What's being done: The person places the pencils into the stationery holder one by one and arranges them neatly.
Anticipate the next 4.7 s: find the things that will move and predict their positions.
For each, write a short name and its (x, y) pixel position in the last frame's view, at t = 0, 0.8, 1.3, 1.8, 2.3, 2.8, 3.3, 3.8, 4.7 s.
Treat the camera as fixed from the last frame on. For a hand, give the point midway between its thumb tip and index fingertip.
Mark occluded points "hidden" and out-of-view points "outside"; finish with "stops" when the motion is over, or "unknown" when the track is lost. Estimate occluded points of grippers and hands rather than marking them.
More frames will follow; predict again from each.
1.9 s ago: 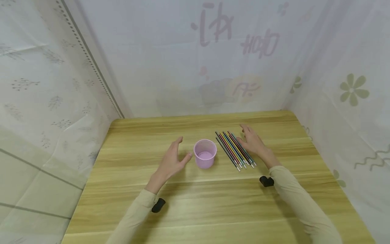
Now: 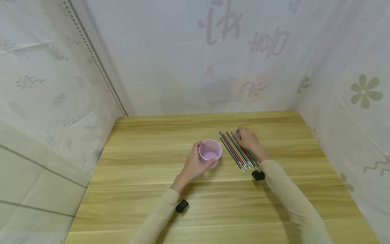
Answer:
teal pencil: (246, 148) (236, 134) (226, 129) (219, 121) (213, 132) (209, 141) stops
right hand: (233, 135) (224, 119) (219, 112) (218, 106) (211, 117) (206, 128) (208, 129) (222, 120) (234, 125)

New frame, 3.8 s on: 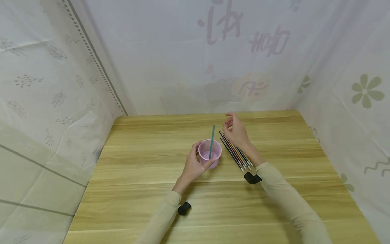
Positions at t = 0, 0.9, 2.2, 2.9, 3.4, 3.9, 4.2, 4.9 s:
red pencil: (244, 148) (244, 148) (245, 146) (240, 135) (232, 124) (224, 121) (219, 127) (215, 138)
right hand: (222, 120) (234, 125) (233, 134) (230, 120) (226, 107) (223, 105) (220, 111) (214, 124)

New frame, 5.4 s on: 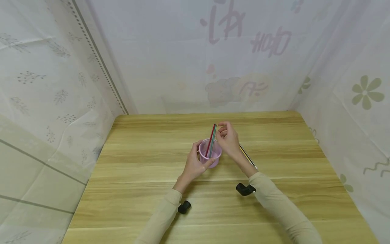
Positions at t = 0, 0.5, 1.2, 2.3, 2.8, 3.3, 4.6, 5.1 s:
black pencil: (244, 150) (244, 150) (244, 150) (245, 150) (244, 145) (236, 132) (213, 138) (212, 141)
right hand: (214, 129) (220, 127) (230, 129) (235, 138) (232, 130) (229, 113) (213, 123) (215, 125)

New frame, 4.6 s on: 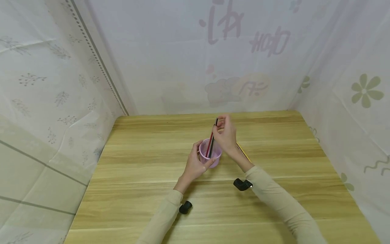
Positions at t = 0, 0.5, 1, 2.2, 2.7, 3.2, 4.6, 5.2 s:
yellow pencil: (240, 148) (240, 148) (240, 148) (240, 148) (240, 148) (242, 147) (230, 135) (225, 126)
right hand: (213, 123) (215, 124) (224, 121) (232, 132) (232, 136) (233, 137) (225, 117) (225, 111)

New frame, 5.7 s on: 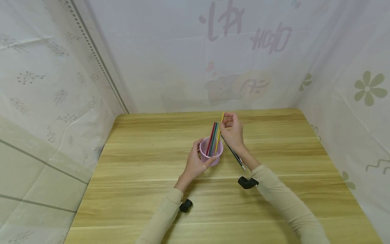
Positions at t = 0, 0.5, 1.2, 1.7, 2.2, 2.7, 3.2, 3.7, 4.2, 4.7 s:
dark blue striped pencil: (239, 147) (239, 147) (239, 147) (239, 147) (239, 147) (241, 146) (242, 145) (237, 142) (232, 133) (228, 122)
right hand: (219, 120) (217, 127) (224, 126) (228, 128) (231, 133) (233, 136) (233, 138) (228, 130) (227, 119) (228, 112)

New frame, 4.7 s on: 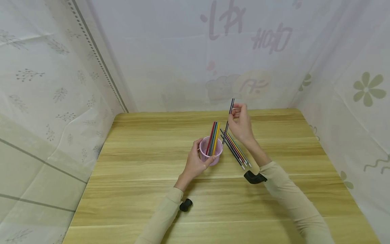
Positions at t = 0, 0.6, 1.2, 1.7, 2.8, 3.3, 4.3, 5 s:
dark blue striped pencil: (228, 121) (221, 131) (219, 136) (217, 139) stops
right hand: (228, 111) (221, 120) (219, 128) (222, 129) (230, 133) (231, 136) (229, 138) (227, 140)

